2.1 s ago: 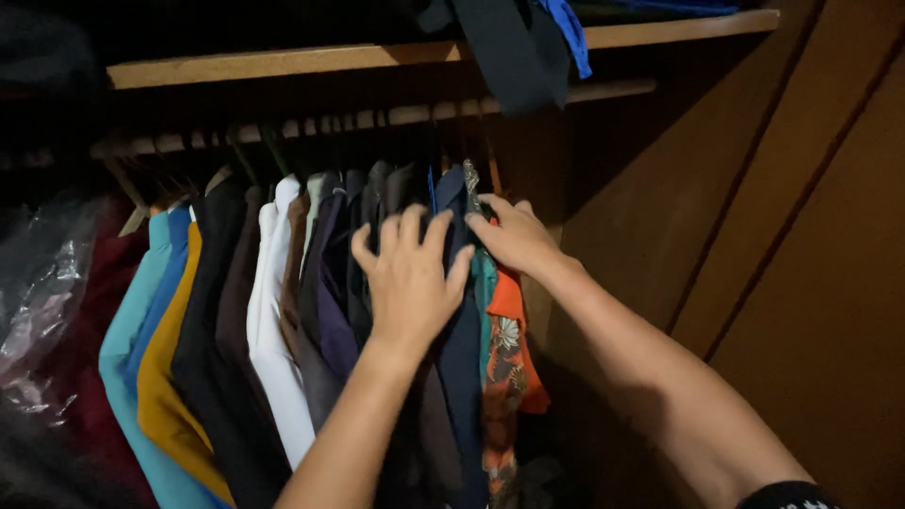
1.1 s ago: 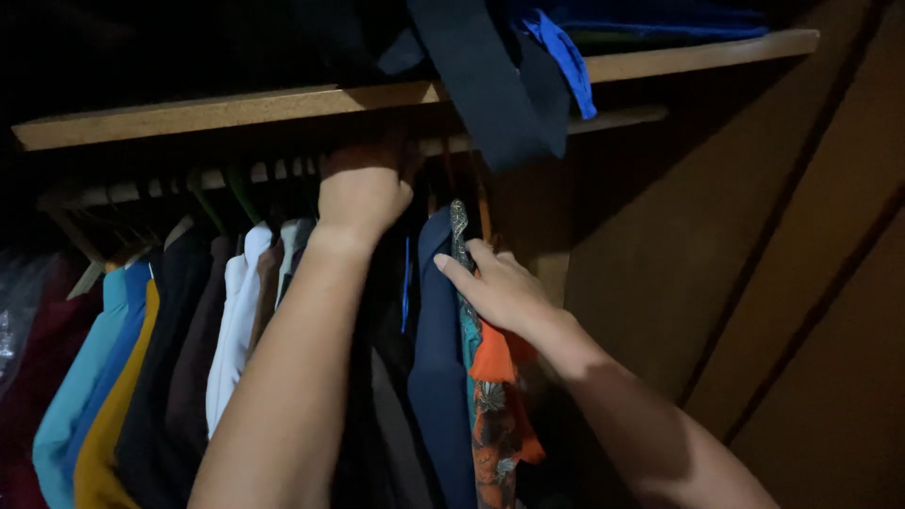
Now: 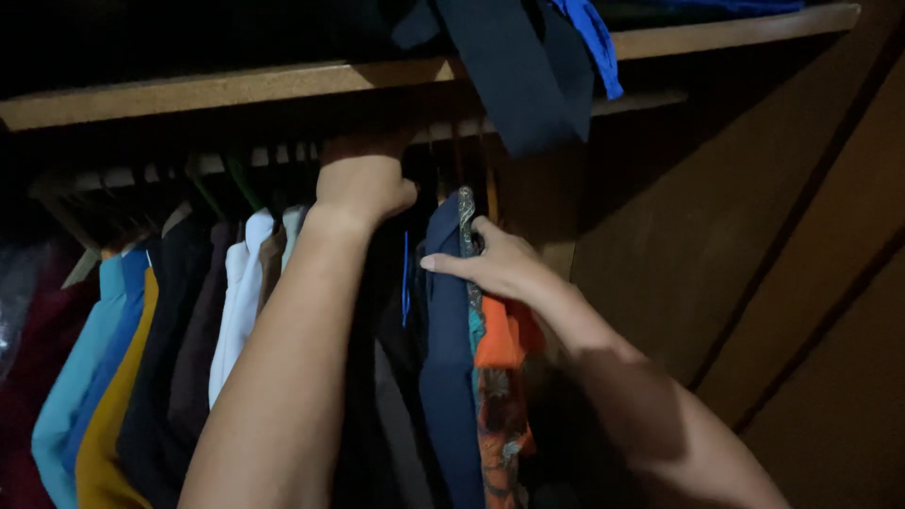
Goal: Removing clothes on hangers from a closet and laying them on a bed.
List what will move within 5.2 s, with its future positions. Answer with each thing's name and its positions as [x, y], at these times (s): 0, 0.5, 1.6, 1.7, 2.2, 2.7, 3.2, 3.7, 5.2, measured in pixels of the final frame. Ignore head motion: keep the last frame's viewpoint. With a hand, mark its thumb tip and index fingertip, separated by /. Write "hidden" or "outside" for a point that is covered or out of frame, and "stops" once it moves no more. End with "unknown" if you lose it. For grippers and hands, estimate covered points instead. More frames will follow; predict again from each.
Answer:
navy blazer and patterned shirts on hangers: [470, 370] [499, 365] [499, 368] [502, 368] [552, 405] [624, 474] outside outside outside
left hand: [406, 182]/[406, 134] [400, 188]/[402, 140] [427, 203]/[402, 124] [425, 203]/[402, 122] [425, 248]/[420, 175] [537, 344]/[526, 252] [538, 440]/[491, 351] outside/[437, 488] unknown
right hand: [430, 266]/[482, 222] [453, 259]/[482, 232] [460, 248]/[483, 228] [466, 244]/[485, 230] [528, 328]/[546, 282] [633, 406]/[628, 339] [683, 508]/[626, 413] outside/[592, 486] outside

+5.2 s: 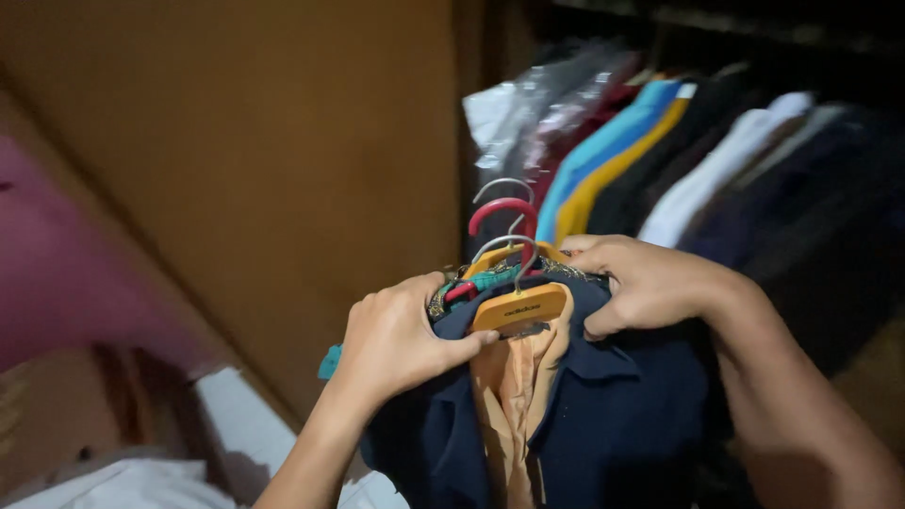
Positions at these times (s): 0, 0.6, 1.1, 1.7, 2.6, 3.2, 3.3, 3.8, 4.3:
navy blazer and patterned shirts on hangers: [534, 403] [273, 472] outside outside outside outside outside outside outside
left hand: [492, 336]/[452, 307] [265, 411]/[208, 392] outside outside outside outside outside outside outside
right hand: [594, 333]/[554, 296] [378, 359]/[324, 342] [126, 481]/[55, 484] outside outside outside outside outside outside

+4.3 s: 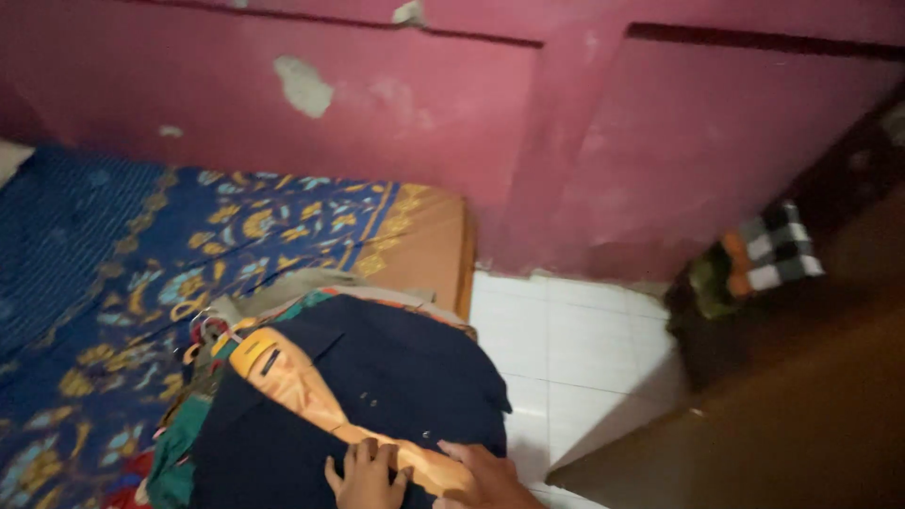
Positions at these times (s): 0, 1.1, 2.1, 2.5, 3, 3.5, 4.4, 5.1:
left hand: [409, 471]/[394, 440] outside unknown

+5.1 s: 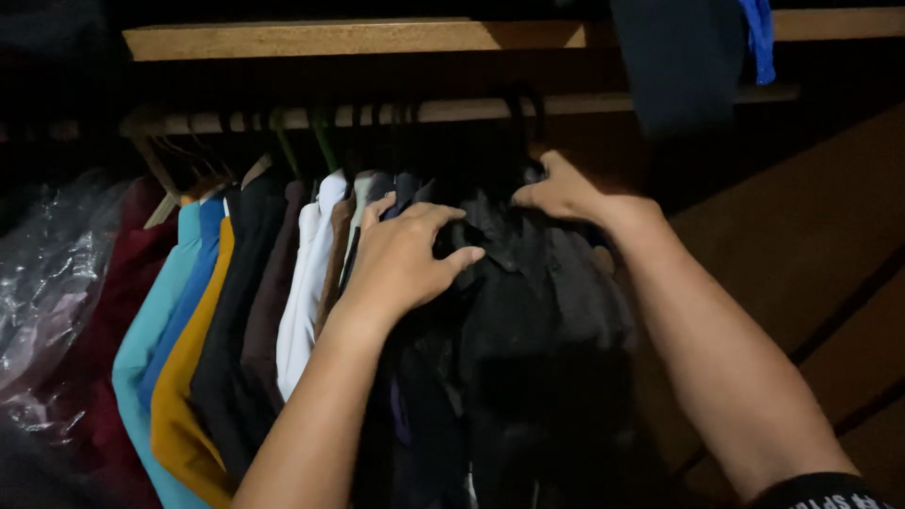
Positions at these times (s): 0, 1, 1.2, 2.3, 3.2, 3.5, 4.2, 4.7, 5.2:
black shirts on black and blue hangers: [544, 339] [554, 355] [589, 367] [632, 491] outside outside hidden hidden hidden
left hand: [478, 254]/[458, 217] [469, 253]/[452, 208] [467, 260]/[453, 214] [510, 360]/[464, 286] outside/[291, 496] outside unknown
right hand: [511, 199]/[538, 169] [527, 174]/[543, 160] [555, 167]/[562, 135] [591, 326]/[563, 286] [448, 444]/[422, 379] outside/[333, 444] unknown

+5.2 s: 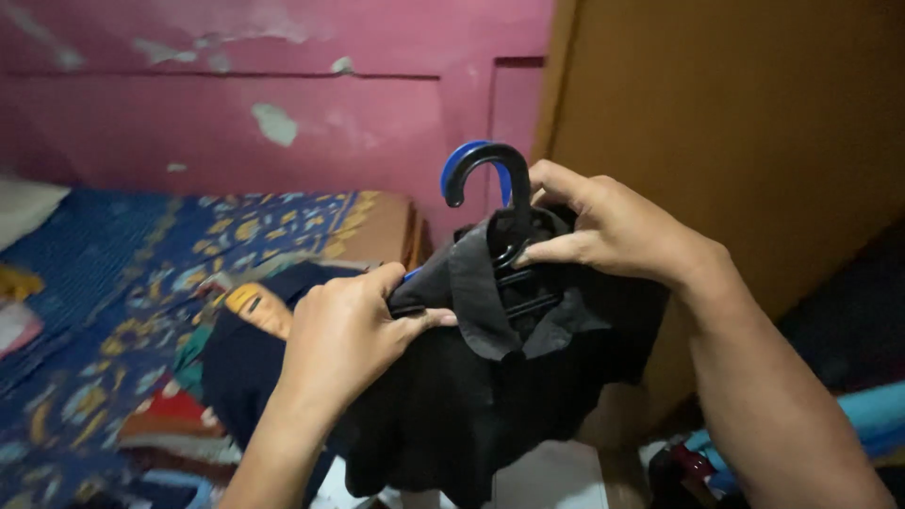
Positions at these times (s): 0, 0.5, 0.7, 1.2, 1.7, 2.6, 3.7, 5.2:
black shirts on black and blue hangers: [481, 361] [263, 419] [206, 429] [177, 409] [186, 392] [222, 406] [197, 419] hidden
left hand: [453, 318]/[399, 302] [272, 375]/[206, 384] [216, 391]/[145, 413] [155, 386]/[109, 404] [143, 385]/[111, 397] [153, 433]/[114, 430] [305, 403]/[300, 391] outside
right hand: [525, 259]/[523, 208] [329, 291]/[308, 242] [263, 309]/[225, 256] [190, 325]/[164, 288] [167, 333]/[145, 303] [261, 440]/[232, 403] [335, 418]/[331, 373] outside

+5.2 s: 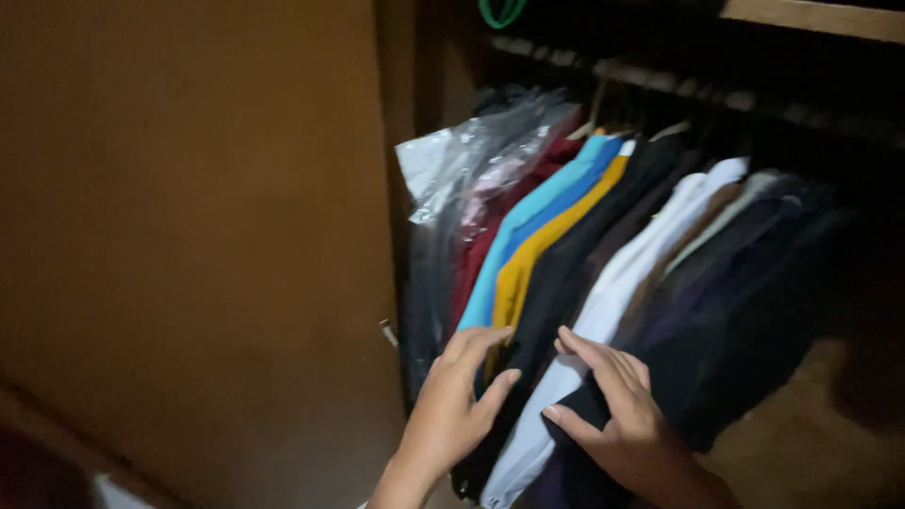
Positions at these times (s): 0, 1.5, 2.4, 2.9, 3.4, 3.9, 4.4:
dark gray and purple shirts on hangers: [714, 297] [714, 297] [708, 349] [729, 343] [730, 352] [801, 391] [845, 463]
left hand: [512, 374]/[504, 332] [707, 331]/[691, 274] [731, 233]/[746, 191] [739, 197]/[751, 171] [734, 208]/[763, 156] [732, 252]/[767, 153] [742, 328]/[760, 263]
right hand: [552, 413]/[567, 332] [715, 226]/[815, 204] [736, 236]/[797, 230] [749, 241]/[769, 230] [768, 243]/[795, 252] [820, 284]/[864, 209] [879, 366]/[843, 261]

